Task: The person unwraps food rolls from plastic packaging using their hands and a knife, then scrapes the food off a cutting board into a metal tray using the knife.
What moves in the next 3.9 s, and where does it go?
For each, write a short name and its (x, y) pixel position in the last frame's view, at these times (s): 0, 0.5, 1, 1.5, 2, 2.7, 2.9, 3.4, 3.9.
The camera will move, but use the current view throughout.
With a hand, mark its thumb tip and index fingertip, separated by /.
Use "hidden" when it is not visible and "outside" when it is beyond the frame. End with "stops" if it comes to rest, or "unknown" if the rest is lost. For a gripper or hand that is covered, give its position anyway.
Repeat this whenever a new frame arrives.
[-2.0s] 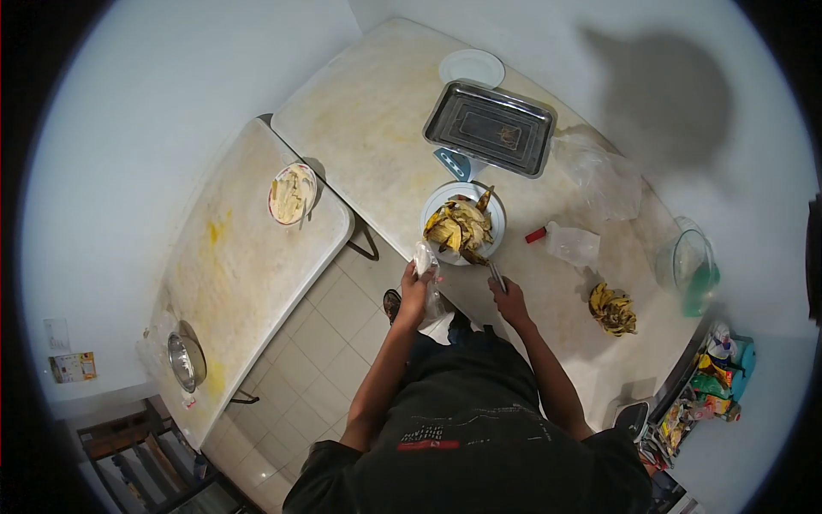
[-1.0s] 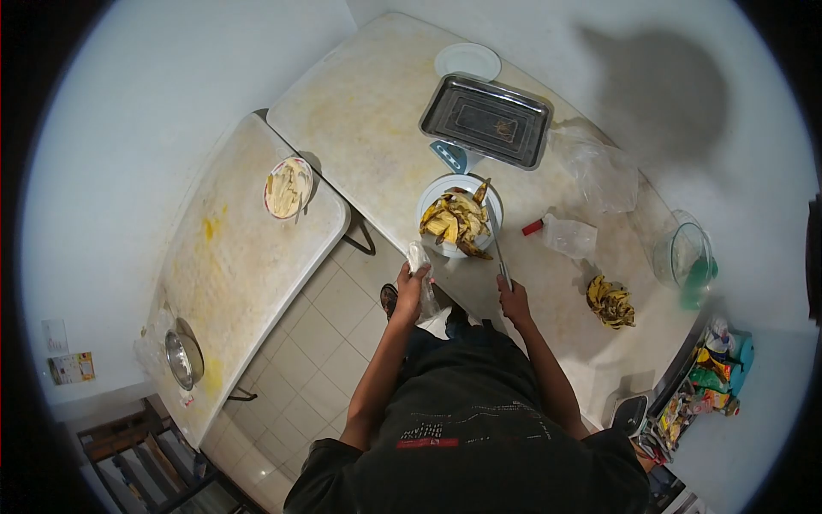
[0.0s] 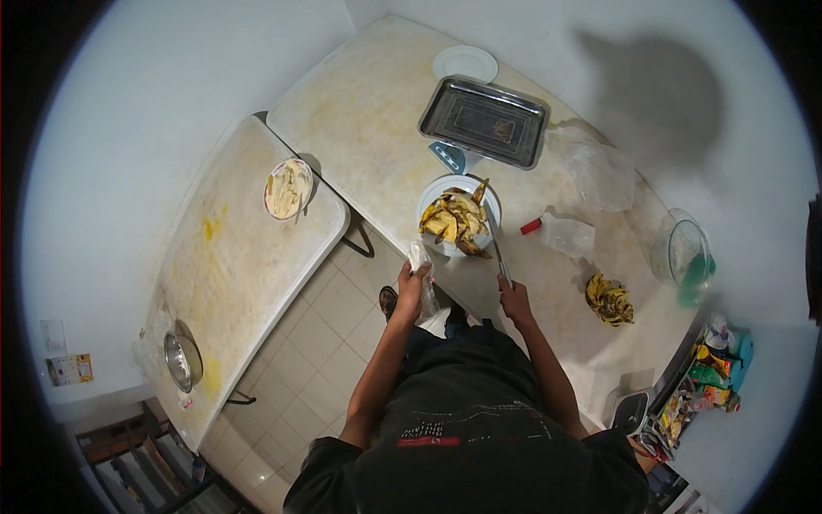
long kitchen knife: (496, 245) (497, 245) (464, 258) (402, 273) (330, 275) (272, 248) (259, 259) (205, 318) (191, 370)
white food roll in clear plastic wrap: (421, 270) (422, 269) (439, 269) (393, 279) (301, 308) (269, 299) (261, 303) (208, 350) (198, 395)
left hand: (429, 265)/(425, 258) (429, 264)/(425, 258) (444, 263)/(447, 260) (392, 265)/(405, 262) (296, 292)/(306, 284) (268, 285)/(273, 284) (257, 294)/(262, 292) (205, 348)/(208, 344) (196, 397)/(197, 393)
right hand: (500, 275)/(500, 293) (499, 273)/(500, 289) (481, 286)/(472, 302) (413, 313)/(409, 307) (334, 317)/(337, 312) (272, 282)/(277, 280) (265, 288)/(269, 288) (212, 344)/(217, 346) (202, 393)/(204, 391)

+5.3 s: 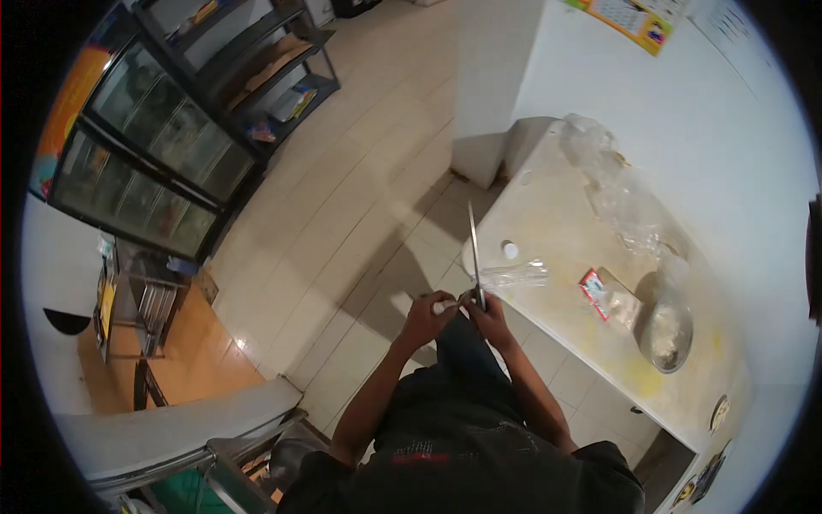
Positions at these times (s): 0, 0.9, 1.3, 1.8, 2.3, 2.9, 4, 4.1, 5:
long kitchen knife: (477, 261) (235, 203) (166, 233) (140, 243) (103, 282) (91, 295) (91, 299) stops
white food roll in clear plastic wrap: (443, 307) (225, 239) (163, 259) (138, 269) (104, 301) (94, 315) (92, 310) stops
left hand: (455, 308)/(453, 302) (226, 229)/(230, 229) (163, 255)/(167, 253) (136, 264)/(139, 264) (103, 293)/(105, 293) (94, 311)/(95, 310) stops
right hand: (465, 299)/(463, 302) (236, 229)/(239, 229) (169, 251)/(169, 252) (140, 259)/(144, 259) (103, 290)/(106, 290) (92, 305)/(95, 306) stops

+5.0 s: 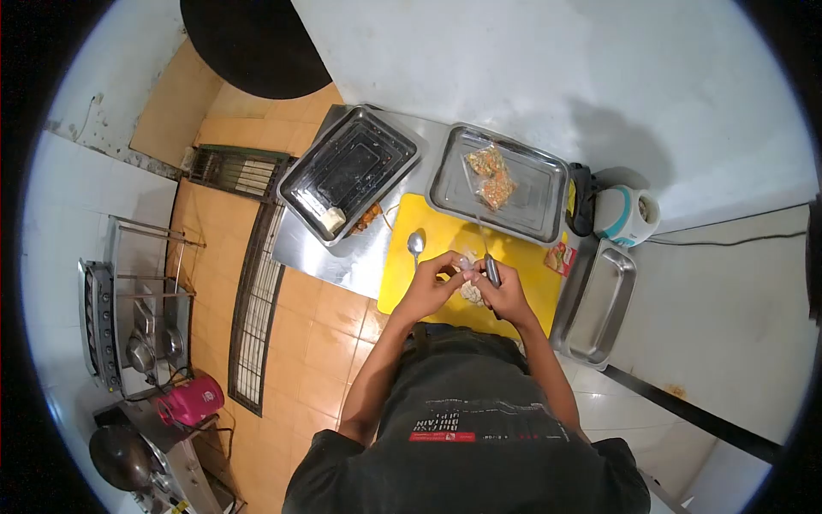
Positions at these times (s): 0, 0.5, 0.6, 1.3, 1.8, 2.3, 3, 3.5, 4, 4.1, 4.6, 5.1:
long kitchen knife: (487, 251) (499, 232) (498, 232) (489, 244) (477, 246) (510, 244) (514, 239) (533, 248) (572, 241) (585, 244) (612, 243) (558, 230)
white food roll in clear plastic wrap: (464, 272) (451, 295) (451, 291) (460, 294) (458, 296) (464, 298) (473, 272) (486, 270) (511, 258) (527, 258) (566, 234) (538, 226)
left hand: (468, 276)/(467, 272) (454, 273)/(457, 273) (453, 269)/(454, 273) (457, 282)/(458, 274) (453, 279)/(457, 279) (464, 306)/(466, 289) (456, 298)/(458, 278) (455, 295)/(459, 278) (445, 275)/(446, 268) (442, 271)/(442, 267) (445, 265)/(442, 280) (435, 267)/(447, 267)
right hand: (473, 275)/(472, 276) (470, 281)/(472, 270) (465, 282)/(471, 272) (466, 282)/(468, 277) (461, 288)/(458, 289) (484, 272)/(479, 271) (483, 271)/(483, 262) (502, 262)/(504, 264) (540, 251)/(542, 254) (556, 251)/(559, 252) (580, 239)/(582, 239) (545, 265)/(543, 250)

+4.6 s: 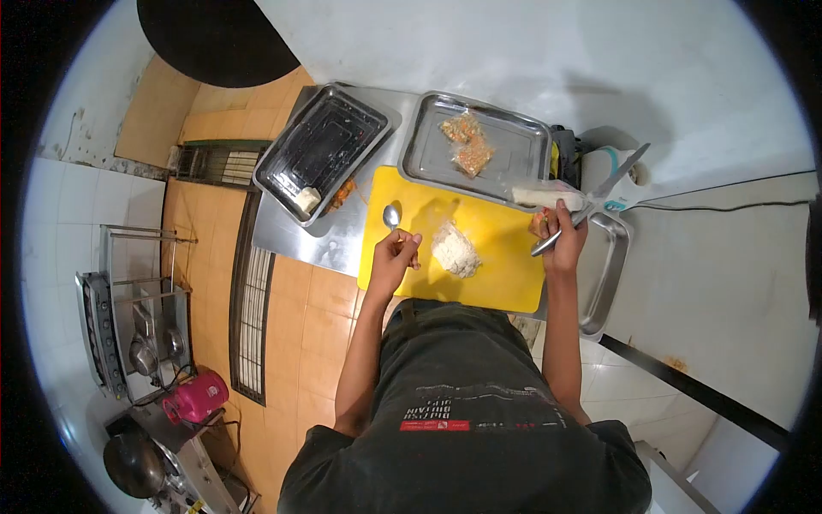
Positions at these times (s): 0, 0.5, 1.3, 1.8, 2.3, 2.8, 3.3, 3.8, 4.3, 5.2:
long kitchen knife: (592, 202) (534, 191) (504, 226) (494, 231) (513, 249) (519, 253) (520, 243) stops
white food roll in clear plastic wrap: (546, 197) (517, 190) (516, 189) (516, 189) (516, 189) (516, 191) (504, 196) (476, 213) (506, 252) (498, 229)
left hand: (416, 236)/(415, 251) (407, 239)/(421, 238) (404, 236)/(409, 234) (396, 224)/(402, 223) (441, 225)/(442, 223) (513, 228)/(506, 220) (514, 202)/(517, 201) (487, 225)/(491, 216) (497, 259)/(504, 235) (483, 240)/(478, 239)
right hand: (560, 201)/(563, 201) (527, 231)/(523, 215) (497, 258)/(495, 252) (499, 264)/(501, 257) (525, 285)/(534, 274) (526, 265)/(533, 254) (518, 216)/(510, 230) (505, 241)/(496, 273) (527, 230)/(516, 275) (490, 249)/(488, 235)

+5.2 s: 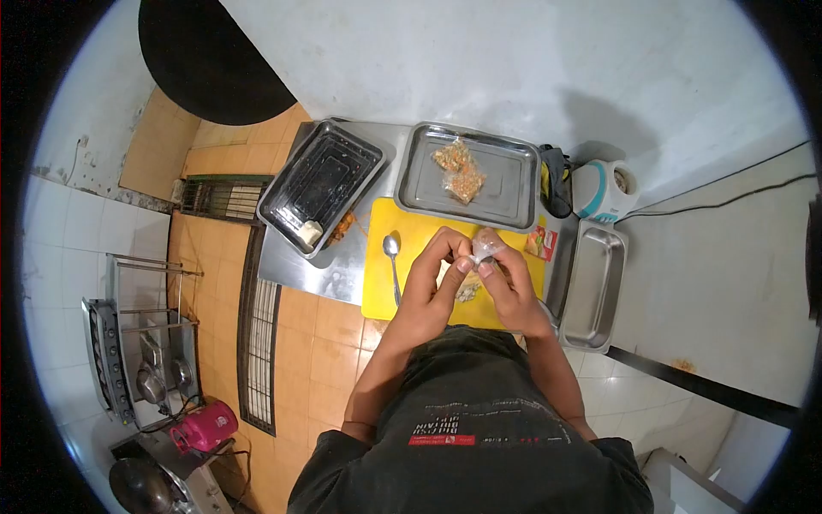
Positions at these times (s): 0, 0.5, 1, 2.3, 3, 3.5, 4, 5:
long kitchen knife: (502, 261) (502, 261) hidden hidden (503, 268) (514, 277) (534, 302) (528, 310)
white food roll in clear plastic wrap: (484, 251) (501, 263) (490, 260) (469, 288) (435, 274) (404, 304) (461, 309) (469, 326)
left hand: (470, 261)/(466, 260) (453, 253)/(448, 247) (483, 258)/(480, 253) (478, 262)/(478, 264) (444, 272)/(445, 273) (466, 279)/(462, 276) (513, 289)/(504, 288) (509, 295)/(505, 292)
right hand: (479, 269)/(476, 257) (513, 242)/(508, 245) (493, 252)/(494, 249) (494, 247)/(485, 247) (516, 296)/(524, 279) (528, 313)/(529, 293) (538, 343)/(546, 318) (541, 351)/(538, 326)

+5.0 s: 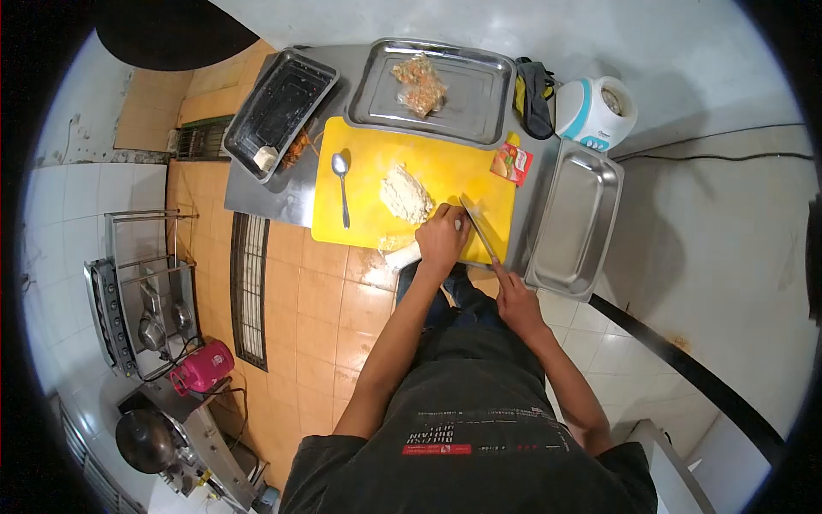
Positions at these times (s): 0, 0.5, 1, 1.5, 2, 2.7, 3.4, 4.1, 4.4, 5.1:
long kitchen knife: (483, 238) (475, 228) (483, 240) (491, 248) (487, 250) (486, 249) (487, 251) (463, 197) (454, 184) (454, 184)
white food roll in clear plastic wrap: (414, 252) (414, 253) (412, 253) (405, 244) (406, 245) (406, 246) (407, 247) (404, 232) (387, 207) (356, 181)
left hand: (465, 219)/(461, 216) (466, 218)/(461, 216) (460, 213)/(456, 213) (463, 217)/(460, 213) (464, 220)/(461, 217) (463, 220)/(459, 217) (461, 214)/(456, 210) (426, 225)/(422, 218) (410, 201)/(404, 192) (373, 184)/(375, 164)
right hand: (502, 290)/(497, 260) (494, 284)/(487, 250) (500, 299)/(496, 267) (507, 303)/(507, 270) (507, 303)/(503, 274) (506, 305)/(501, 272) (507, 317)/(506, 283) (479, 244)/(485, 213) (442, 222)/(450, 200) (403, 156)/(381, 164)

